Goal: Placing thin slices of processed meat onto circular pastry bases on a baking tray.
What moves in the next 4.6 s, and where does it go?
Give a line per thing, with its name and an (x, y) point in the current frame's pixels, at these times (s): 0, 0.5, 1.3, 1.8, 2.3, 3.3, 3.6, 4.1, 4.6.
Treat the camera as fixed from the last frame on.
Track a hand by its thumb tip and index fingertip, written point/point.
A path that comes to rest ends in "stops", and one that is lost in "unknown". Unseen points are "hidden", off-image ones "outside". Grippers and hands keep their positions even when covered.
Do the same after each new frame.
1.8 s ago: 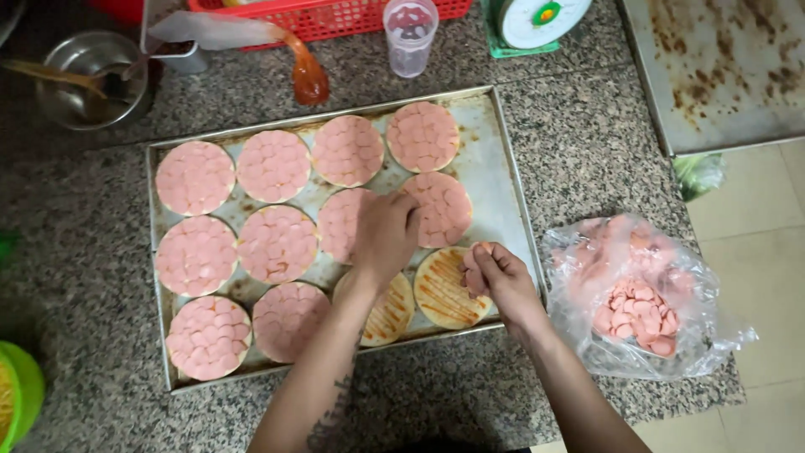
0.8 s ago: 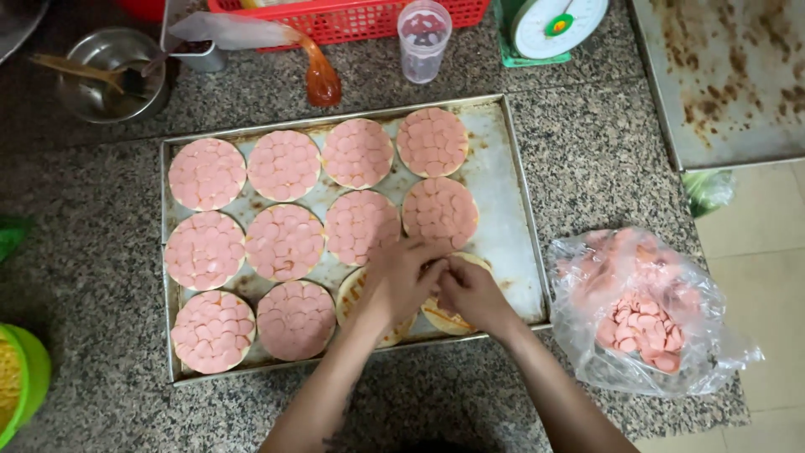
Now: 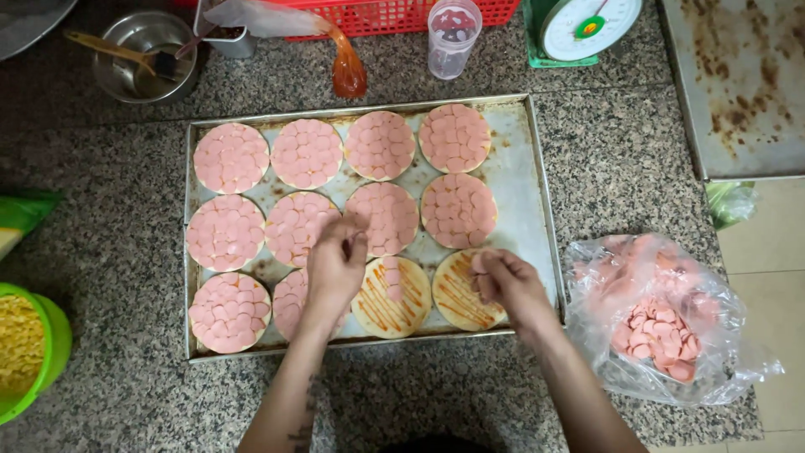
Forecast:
handful of pink meat slices: (482, 274) (516, 272) (490, 274) (436, 309) (435, 316) (431, 330) (444, 310) (453, 306) (489, 313)
left hand: (365, 238)/(367, 234) (466, 237)/(464, 240) (459, 247)/(452, 247) (375, 297)/(373, 295) (390, 314)/(393, 311) (383, 321)/(383, 319) (378, 310)/(375, 317) (378, 309)/(373, 319) (434, 296)/(428, 296)
right hand: (486, 256)/(475, 263) (523, 255)/(513, 261) (501, 258)/(487, 265) (432, 284)/(426, 295) (428, 296)/(424, 304) (426, 311)/(417, 307) (445, 303)/(434, 301) (458, 294)/(448, 296) (497, 290)/(484, 293)

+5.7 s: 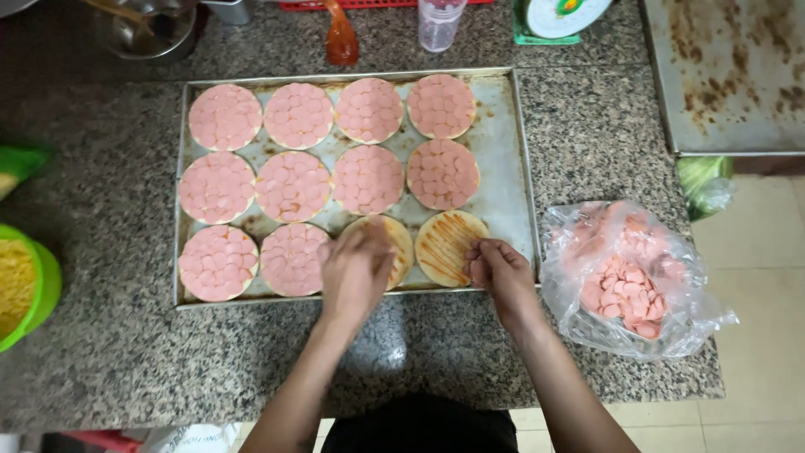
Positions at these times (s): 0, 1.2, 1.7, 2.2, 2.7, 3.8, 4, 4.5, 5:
handful of pink meat slices: (478, 264) (430, 256) (419, 256) (404, 259) (398, 257) (405, 240) (402, 242) (401, 250) (401, 249)
left hand: (397, 257)/(390, 254) (368, 287)/(376, 279) (370, 282)/(378, 276) (392, 259)/(393, 247) (382, 257)/(381, 256) (358, 215)/(348, 214) (383, 229)/(378, 222) (387, 245)/(383, 242) (354, 231)/(350, 237)
right hand: (486, 244)/(475, 244) (433, 268)/(423, 239) (420, 255)/(415, 248) (406, 250)/(404, 245) (396, 239)/(392, 244) (408, 221)/(402, 227) (407, 225)/(401, 227) (402, 224)/(393, 236) (400, 242)/(397, 231)

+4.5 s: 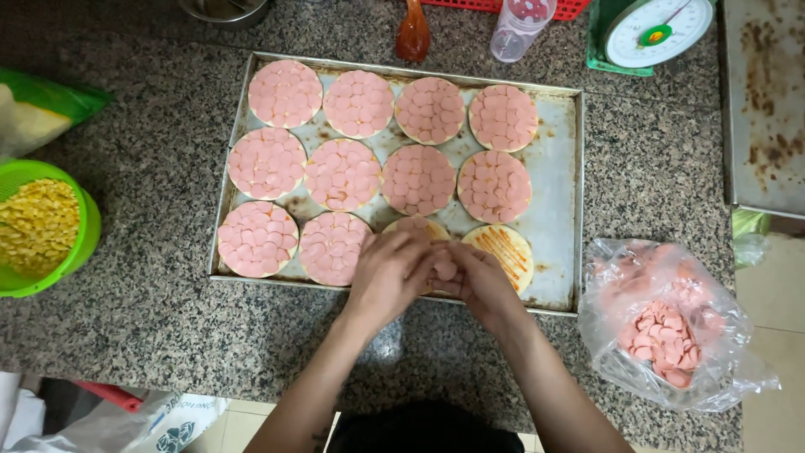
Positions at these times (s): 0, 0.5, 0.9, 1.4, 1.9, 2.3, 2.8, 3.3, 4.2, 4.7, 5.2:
handful of pink meat slices: (444, 266) (442, 263) (443, 262) (436, 263) (436, 262) (438, 265) (439, 265) (427, 270) (438, 266) (424, 277) (434, 268)
left hand: (435, 260)/(431, 255) (396, 236)/(391, 242) (389, 231)/(379, 236) (424, 251)/(421, 244) (393, 249)/(390, 247) (395, 247)/(386, 256) (387, 242)/(373, 240) (416, 260)/(416, 251) (383, 255)/(375, 254) (414, 273)/(408, 265) (390, 268)/(388, 269)
right hand: (451, 239)/(438, 249) (444, 256)/(439, 243) (445, 254)/(441, 250) (441, 249)/(433, 246) (441, 248)/(433, 248) (441, 254)/(436, 250) (440, 252)/(436, 251) (429, 262)/(426, 255) (438, 257)/(437, 252) (419, 264)/(418, 259) (428, 264)/(430, 252)

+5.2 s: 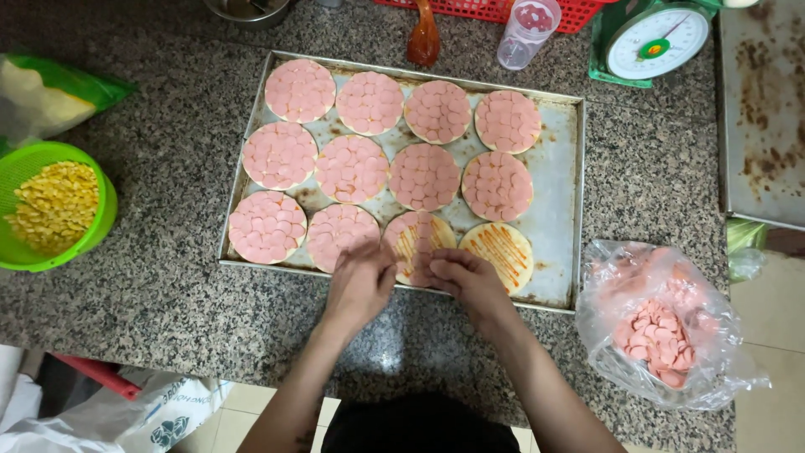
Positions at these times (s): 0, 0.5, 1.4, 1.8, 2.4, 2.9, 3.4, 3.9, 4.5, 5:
left hand: (395, 270)/(393, 271) (394, 258)/(386, 266) (415, 273)/(411, 269) (405, 271)/(405, 273) (400, 269)/(391, 263) (420, 262)/(416, 251) (420, 262)/(414, 259) (397, 247)/(400, 242) (405, 231)/(399, 229) (434, 247)/(430, 238)
right hand: (434, 266)/(435, 255) (435, 265)/(433, 257) (431, 267)/(426, 258) (438, 263)/(435, 255) (437, 270)/(437, 259) (429, 266)/(431, 258) (428, 267)/(424, 253) (433, 262)/(428, 250) (444, 256)/(440, 255) (454, 248)/(441, 249)

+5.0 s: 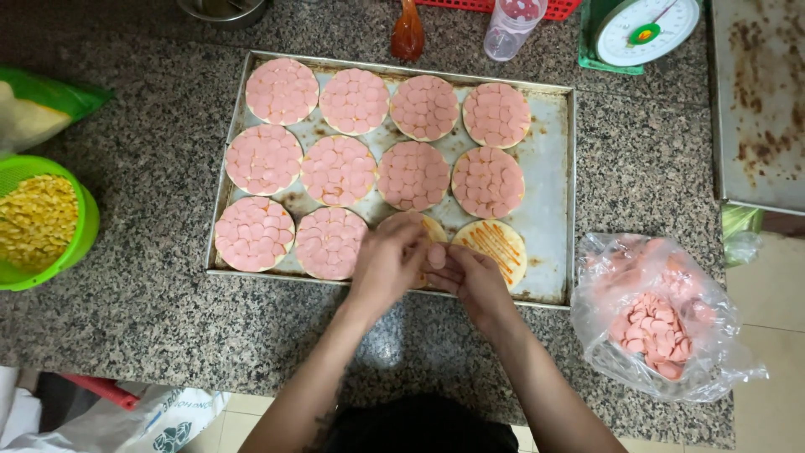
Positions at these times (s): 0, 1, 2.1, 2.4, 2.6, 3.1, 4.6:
handful of pink meat slices: (436, 257) (438, 262) (445, 260) (429, 262) (421, 269) (437, 260) hidden
left hand: (429, 247)/(425, 238) (430, 274)/(428, 264) (397, 245)/(389, 236) (415, 252)/(413, 247) (421, 266)/(419, 261) (403, 263)/(401, 263) (392, 238)/(383, 239)
right hand: (450, 246)/(437, 248) (445, 247)/(442, 255) (453, 248)/(449, 253) (434, 262)/(432, 255) (427, 269)/(424, 260) (438, 262)/(438, 246) (439, 258)/(433, 255)

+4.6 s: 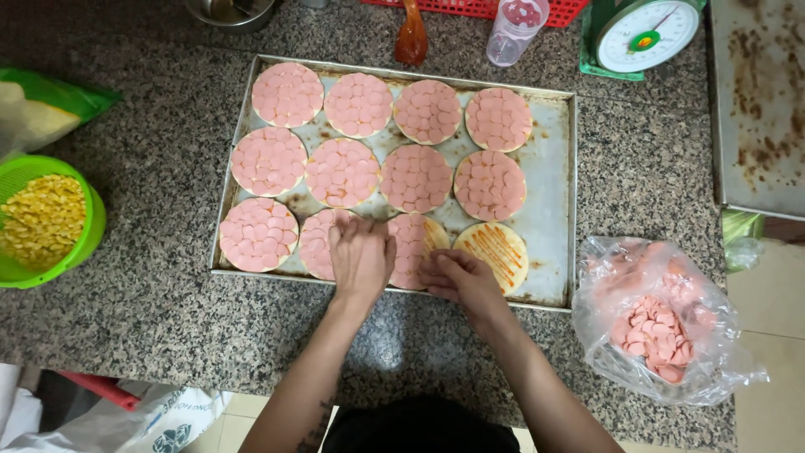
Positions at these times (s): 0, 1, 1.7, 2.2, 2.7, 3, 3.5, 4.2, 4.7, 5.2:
clear plastic bag of meat slices: (654, 321) (695, 342) (699, 340) (721, 348) (721, 351) (721, 352) (725, 353) (771, 375) (742, 357) (769, 374)
left hand: (392, 238)/(384, 239) (560, 322)/(545, 333) (643, 347)/(625, 338) (639, 341)/(634, 335) (636, 337)/(627, 329) (645, 344)/(635, 335) (641, 343)/(631, 335) (658, 345)/(648, 336) (665, 359)/(658, 349) (666, 363)/(657, 350)
right hand: (438, 257)/(432, 254) (674, 370)/(681, 338) (648, 374)/(662, 333) (678, 374)/(679, 357) (649, 343)/(657, 327) (626, 336)/(636, 312) (635, 335)/(638, 312) (746, 328)/(734, 346) (666, 377)/(679, 354) (730, 346)/(709, 361)

